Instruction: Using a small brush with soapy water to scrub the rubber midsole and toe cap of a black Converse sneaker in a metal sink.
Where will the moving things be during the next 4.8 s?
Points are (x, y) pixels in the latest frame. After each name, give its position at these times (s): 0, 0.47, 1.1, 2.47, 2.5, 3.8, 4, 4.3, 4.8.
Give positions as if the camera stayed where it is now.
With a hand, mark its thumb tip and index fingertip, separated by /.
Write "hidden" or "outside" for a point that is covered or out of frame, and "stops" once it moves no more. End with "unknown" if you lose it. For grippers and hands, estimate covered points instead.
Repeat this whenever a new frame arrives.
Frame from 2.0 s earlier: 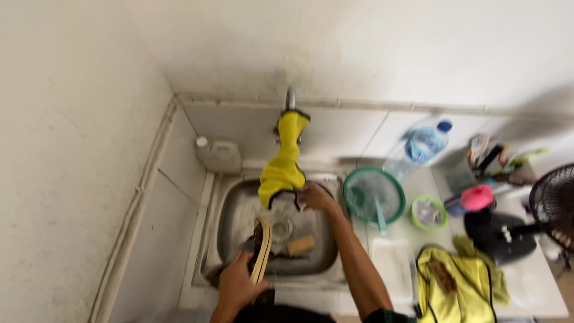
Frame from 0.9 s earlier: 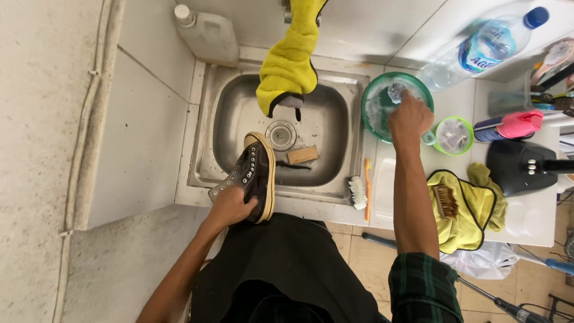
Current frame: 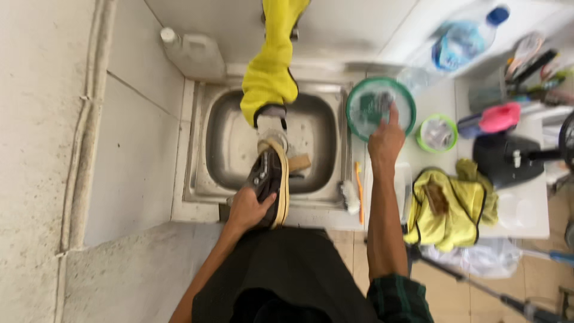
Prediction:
black high-top Converse sneaker: (269, 184) (258, 184) (248, 192) (228, 207) (229, 205) (214, 211) (220, 206) (225, 198) (225, 199)
teal-handled scrub brush: (387, 112) (308, 176) (285, 198) (251, 219) (259, 201) (263, 164) (280, 159) (261, 171) (277, 183)
left hand: (274, 190)/(254, 206) (262, 185)/(248, 198) (247, 199)/(245, 201) (227, 224)/(222, 203) (228, 225)/(223, 204) (213, 231)/(210, 216) (210, 232)/(197, 232) (211, 203)/(214, 185) (246, 215)/(245, 189)
right hand: (384, 122)/(392, 102) (309, 174)/(305, 164) (265, 219)/(264, 212) (242, 230)/(238, 218) (248, 223)/(242, 210) (248, 174)/(247, 163) (265, 161)/(267, 151) (249, 161)/(254, 159) (261, 187)/(265, 187)

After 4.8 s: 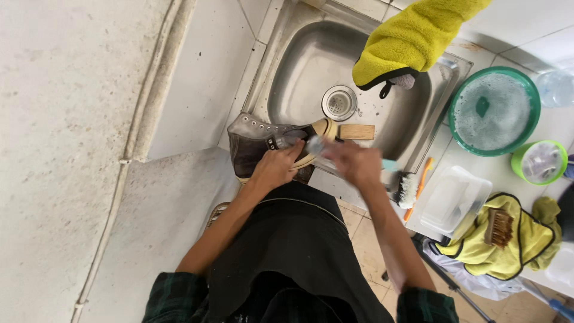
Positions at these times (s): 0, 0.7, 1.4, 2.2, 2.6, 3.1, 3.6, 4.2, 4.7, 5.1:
black high-top Converse sneaker: (278, 145) (282, 144) (286, 143) (286, 139) (297, 126) (301, 132) (312, 137) (302, 144) (321, 157) (324, 153)
teal-handled scrub brush: (348, 154) (362, 162) (369, 160) (360, 169) (363, 173) (373, 170) (370, 158) (383, 179) (376, 193) (358, 193)
left hand: (294, 169)/(302, 143) (291, 171)/(304, 150) (288, 169)/(308, 164) (287, 164)/(311, 163) (302, 158)/(316, 147) (305, 158)/(317, 146) (317, 171)/(326, 144) (319, 179)/(321, 156) (310, 191)/(326, 171) (320, 195)/(330, 175)
right hand: (326, 150)/(330, 152) (338, 159)/(339, 153) (346, 160)/(349, 152) (329, 175)/(330, 166) (339, 167)/(345, 159) (348, 159)/(351, 154) (378, 141)/(366, 143) (353, 175)/(356, 162) (342, 198)/(344, 189) (329, 197)/(331, 185)

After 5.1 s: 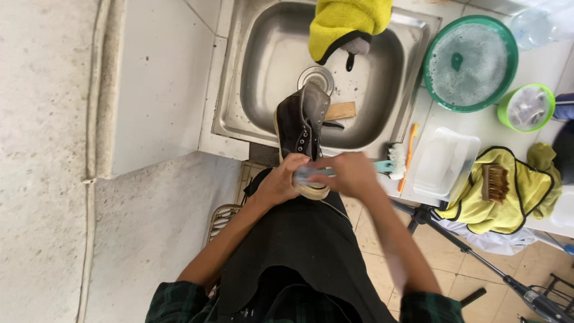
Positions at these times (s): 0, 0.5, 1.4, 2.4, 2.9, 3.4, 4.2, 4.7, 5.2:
black high-top Converse sneaker: (302, 137) (300, 136) (277, 132) (312, 136) (303, 132) (284, 140) (271, 146) (273, 145) (278, 146)
teal-handled scrub brush: (341, 171) (359, 170) (325, 152) (465, 114) (335, 170) (300, 176) (314, 158) (315, 158) (320, 159)
left hand: (307, 180)/(311, 159) (305, 182)/(306, 151) (289, 175)/(277, 167) (307, 178)/(296, 163) (295, 184)/(287, 167) (270, 193)/(259, 179) (263, 191)/(252, 176) (261, 189)/(254, 175) (261, 200)/(257, 184)
right hand: (312, 181)/(313, 168) (330, 173)/(333, 165) (307, 154)/(309, 143) (454, 88)/(468, 86) (310, 172)/(315, 162) (276, 181)/(279, 168) (288, 163)/(296, 152) (293, 161)/(299, 150) (300, 161)/(306, 151)

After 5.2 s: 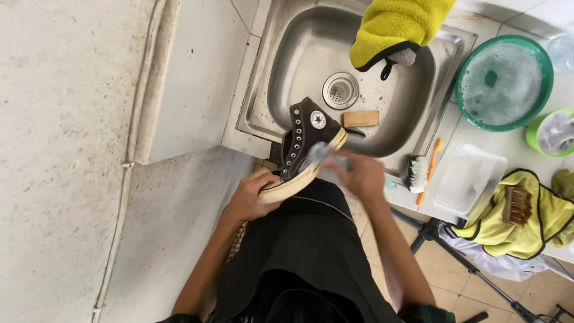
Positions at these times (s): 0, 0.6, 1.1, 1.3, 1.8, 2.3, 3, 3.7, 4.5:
black high-top Converse sneaker: (305, 148) (297, 147) (293, 141) (294, 141) (290, 142) (290, 138) (291, 141) (297, 141) (318, 122)
teal-handled scrub brush: (346, 165) (363, 145) (353, 145) (330, 163) (346, 147) (342, 148) (362, 133) (351, 129) (385, 159)
left hand: (284, 200)/(281, 184) (279, 193)/(272, 179) (274, 187)/(269, 177) (275, 188)/(271, 175) (275, 187)/(270, 172) (268, 187)/(263, 176) (268, 183)/(263, 171) (318, 158)/(314, 132) (325, 138)/(318, 150)
right hand: (326, 165)/(332, 156) (344, 144)/(350, 134) (333, 144)/(347, 143) (313, 160)/(322, 150) (323, 147)/(337, 145) (325, 144)/(332, 139) (338, 127)/(348, 119) (349, 128)/(349, 114) (358, 155)/(360, 147)

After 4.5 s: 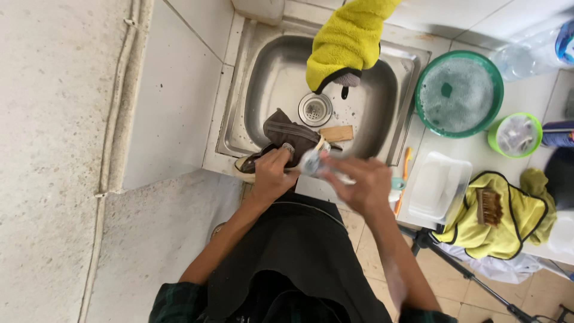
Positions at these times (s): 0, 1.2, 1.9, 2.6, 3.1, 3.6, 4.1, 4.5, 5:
black high-top Converse sneaker: (285, 144) (284, 145) (293, 162) (294, 156) (279, 148) (285, 143) (265, 149) (270, 149) (255, 166)
teal-handled scrub brush: (345, 172) (351, 170) (354, 179) (334, 188) (343, 154) (350, 143) stops
thin black brush: (335, 147) (335, 147) (335, 147) (335, 147) (335, 147) (335, 147) (335, 147) (335, 147) (317, 142)
left hand: (294, 157)/(288, 169) (311, 165)/(298, 170) (307, 186)/(301, 171) (297, 180)/(296, 168) (288, 173)/(271, 147) (285, 176)/(272, 136) (269, 171)/(230, 134) (264, 180)/(257, 159) (279, 185)/(277, 155)
right hand: (324, 171)/(325, 163) (326, 172)/(328, 167) (330, 184)/(329, 174) (316, 191)/(319, 181) (338, 156)/(339, 144) (313, 147)/(303, 157) (278, 146)/(296, 138) (304, 149)/(301, 155) (325, 149)/(327, 138)

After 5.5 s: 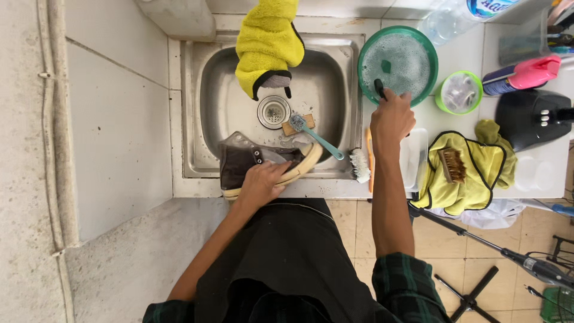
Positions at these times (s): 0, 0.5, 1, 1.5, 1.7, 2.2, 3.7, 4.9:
black high-top Converse sneaker: (265, 165) (261, 166) (250, 172) (251, 169) (250, 167) (251, 166) (255, 174) (246, 169)
thin black brush: (384, 95) (310, 136) (271, 149) (276, 155) (292, 150) (309, 154) (318, 189) (248, 194)
left hand: (283, 185)/(291, 163) (282, 182)/(290, 163) (274, 183)/(275, 173) (273, 179)/(271, 174) (271, 181)/(271, 178) (271, 190)/(278, 173) (287, 195)/(290, 178) (274, 198)/(263, 184)
right hand: (384, 102)/(383, 94) (321, 145)/(325, 149) (303, 158)/(297, 162) (301, 172)/(298, 171) (312, 165)/(311, 167) (313, 159)/(314, 164) (317, 163)/(321, 174) (294, 163)/(301, 172)

